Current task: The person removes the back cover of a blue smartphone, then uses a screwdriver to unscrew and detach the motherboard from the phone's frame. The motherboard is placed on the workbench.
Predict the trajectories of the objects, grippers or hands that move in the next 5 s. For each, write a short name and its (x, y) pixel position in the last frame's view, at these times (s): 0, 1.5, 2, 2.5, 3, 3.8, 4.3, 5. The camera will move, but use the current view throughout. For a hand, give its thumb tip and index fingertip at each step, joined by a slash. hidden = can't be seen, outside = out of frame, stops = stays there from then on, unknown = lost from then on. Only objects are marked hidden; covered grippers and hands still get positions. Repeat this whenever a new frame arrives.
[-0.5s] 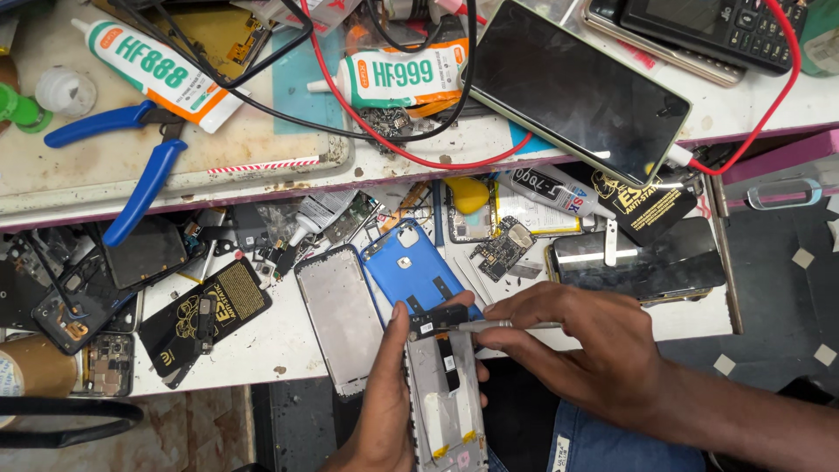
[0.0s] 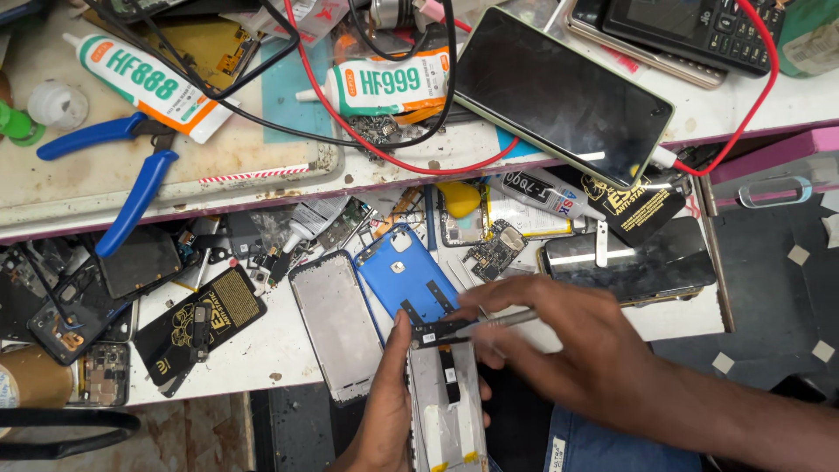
gray phone frame with black end piece: (446, 408) (422, 390) (429, 394) (439, 402) (444, 406) (447, 410) stops
thin silver metal hand tool: (498, 321) (507, 297) (501, 299) (502, 312) (507, 319) (503, 307) (503, 323) (514, 337)
left hand: (396, 315)/(472, 333) (357, 309)/(444, 310) (364, 306)/(454, 312) (388, 311)/(463, 309) (399, 315)/(466, 306) (403, 315)/(477, 345) (404, 313)/(477, 336) (408, 314)/(483, 320)
right hand: (481, 351)/(478, 307) (501, 303)/(501, 275) (503, 299)/(502, 273) (503, 324)/(510, 305) (496, 334)/(518, 309) (506, 321)/(503, 295) (496, 343)/(499, 313) (493, 361)/(540, 342)

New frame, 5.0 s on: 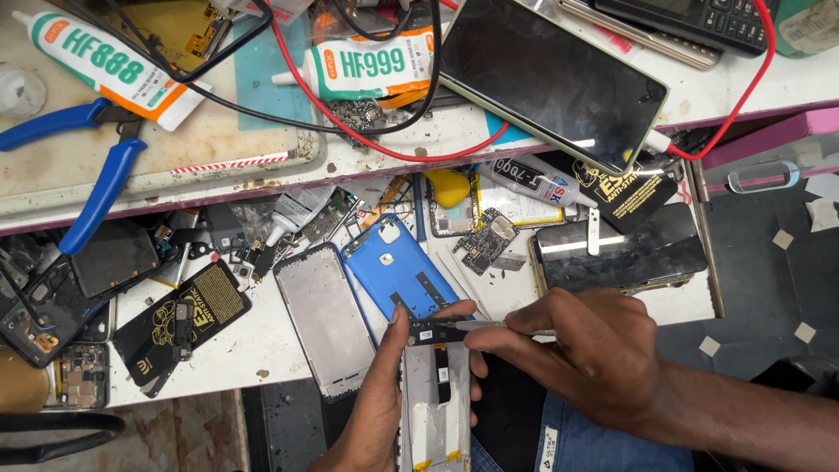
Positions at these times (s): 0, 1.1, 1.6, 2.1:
gray phone frame with black end piece: (437, 405) (437, 404) (435, 377) hidden
thin silver metal hand tool: (501, 326) (492, 308) (490, 312) (492, 315)
left hand: (392, 306)/(470, 309) (389, 309)/(465, 334) (387, 308)/(458, 307) unknown
right hand: (479, 352)/(526, 331) (490, 319)/(491, 296) (494, 328)/(487, 304) (489, 320)/(486, 295)

